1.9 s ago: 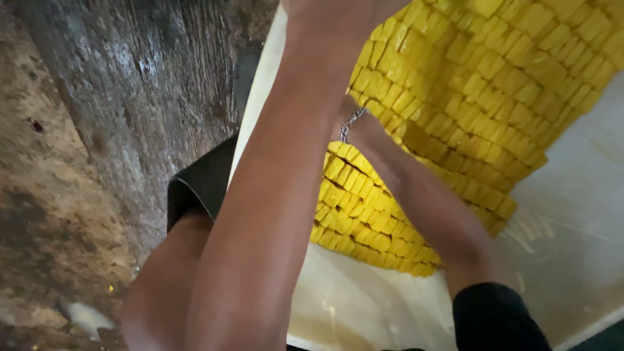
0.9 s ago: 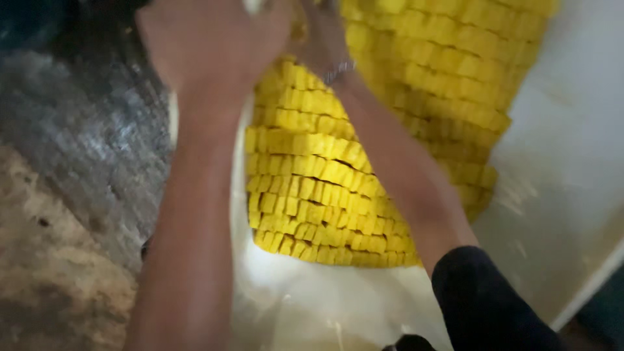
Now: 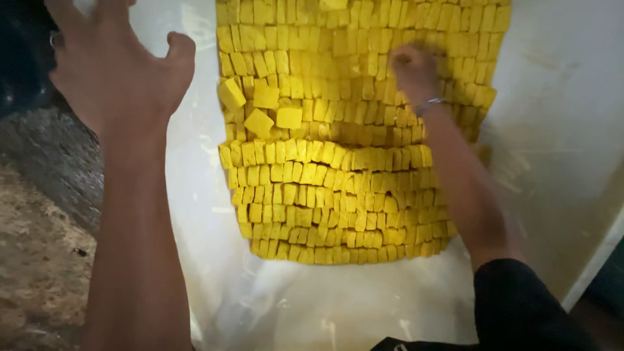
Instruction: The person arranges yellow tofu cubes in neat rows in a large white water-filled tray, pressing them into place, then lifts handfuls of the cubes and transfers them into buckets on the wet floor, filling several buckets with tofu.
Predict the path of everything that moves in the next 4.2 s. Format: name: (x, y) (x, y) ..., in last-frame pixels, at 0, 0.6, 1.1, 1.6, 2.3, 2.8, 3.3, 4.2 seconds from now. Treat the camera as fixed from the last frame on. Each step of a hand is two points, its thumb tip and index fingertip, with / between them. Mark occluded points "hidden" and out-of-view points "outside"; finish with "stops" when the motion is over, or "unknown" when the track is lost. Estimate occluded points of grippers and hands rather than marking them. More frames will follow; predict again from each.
handful of yellow tofu pieces: hidden hidden hidden hidden hidden hidden (410, 189) outside
yellow tofu cube: (333, 4) (333, 4) (333, 4) (330, 49) (327, 103) (338, 102) (351, 101) hidden
left hand: (157, 52)/(124, 0) (158, 47)/(119, 18) (158, 51)/(124, 8) (188, 28)/outside (189, 24)/outside (193, 25)/outside (188, 41)/outside outside
right hand: (392, 59)/(393, 52) (371, 94)/(368, 92) (367, 98)/(368, 96) unknown

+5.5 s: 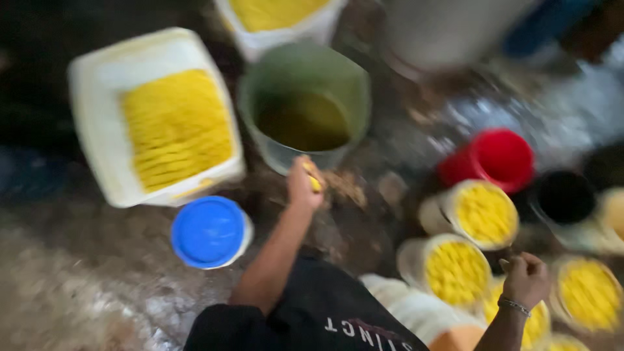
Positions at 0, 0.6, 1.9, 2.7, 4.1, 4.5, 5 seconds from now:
handful of yellow tofu pieces: (314, 182) (347, 108) (319, 38) (287, 31) (286, 41) (291, 38) (293, 39)
left hand: (303, 154)/(305, 162) (341, 96)/(344, 98) (307, 33)/(309, 36) (284, 25)/(282, 32) (278, 45)/(279, 43) (283, 42)/(284, 38) (284, 44)/(285, 39)
right hand: (506, 252)/(507, 248) (472, 159)/(471, 157) outside (297, 8)/(291, 8) (278, 29)/(273, 30) (254, 26)/(248, 22) (273, 39)/(265, 37)

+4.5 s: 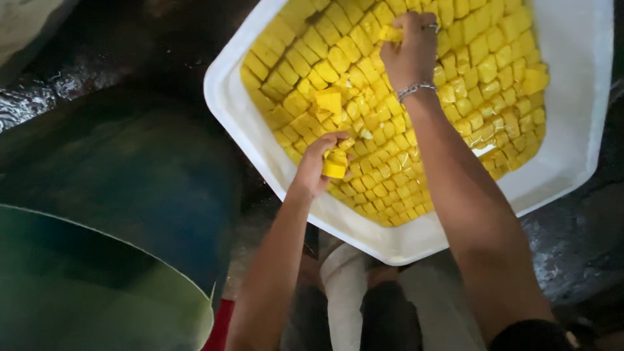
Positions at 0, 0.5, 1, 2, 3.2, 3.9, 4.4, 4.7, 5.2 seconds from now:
handful of yellow tofu pieces: (335, 162) (329, 171) (336, 171) (337, 166) (357, 234) (355, 239) (355, 235) (357, 240) (351, 238)
left hand: (329, 139)/(343, 136) (320, 147)/(336, 145) (324, 150)/(343, 148) (331, 148)/(348, 137) (361, 215)/(371, 217) (356, 220)/(367, 221) stops
right hand: (388, 35)/(396, 18) (338, 111)/(342, 88) (365, 153)/(370, 140) (362, 104)/(363, 95) (347, 112)/(352, 110) (327, 120)/(332, 104) (351, 117)/(354, 113) (323, 122)/(341, 110) (360, 154)/(357, 150)

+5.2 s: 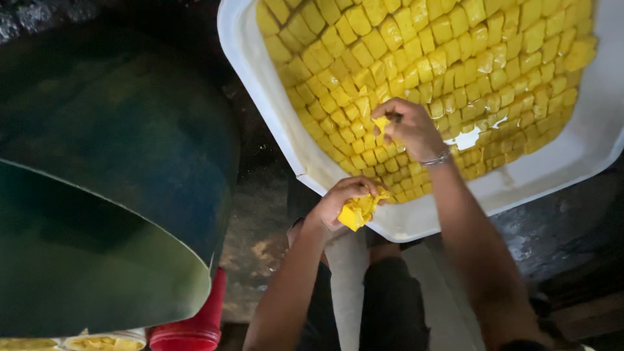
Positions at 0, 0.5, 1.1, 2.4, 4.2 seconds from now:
handful of yellow tofu pieces: (359, 211) (346, 211) (351, 209) (362, 214) (364, 220)
broken yellow tofu chunk: (580, 54) (580, 54) (580, 54) (580, 82) (513, 82)
left hand: (365, 192)/(374, 194) (346, 190)/(355, 192) (353, 189)/(361, 192) (367, 196)/(377, 199) (369, 201)/(380, 204)
right hand: (379, 121)/(375, 117) (358, 133)/(361, 126) (384, 116)/(389, 112) (553, 73)/(559, 74) (505, 59)/(506, 66)

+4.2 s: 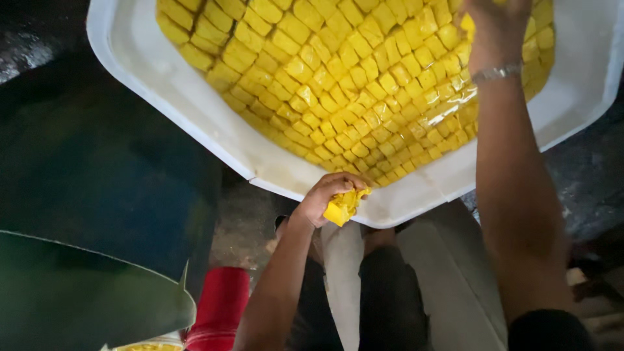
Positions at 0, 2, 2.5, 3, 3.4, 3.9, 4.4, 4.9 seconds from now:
handful of yellow tofu pieces: (344, 206) (342, 246) (337, 246) outside outside outside outside outside
broken yellow tofu chunk: (468, 25) (369, 3) (414, 300) hidden hidden hidden hidden hidden
left hand: (346, 186)/(359, 187) (340, 224)/(354, 225) (314, 230)/(334, 220) outside outside outside outside outside
right hand: outside/(471, 8) (367, 31)/(371, 24) (393, 258)/(391, 248) outside outside outside outside outside

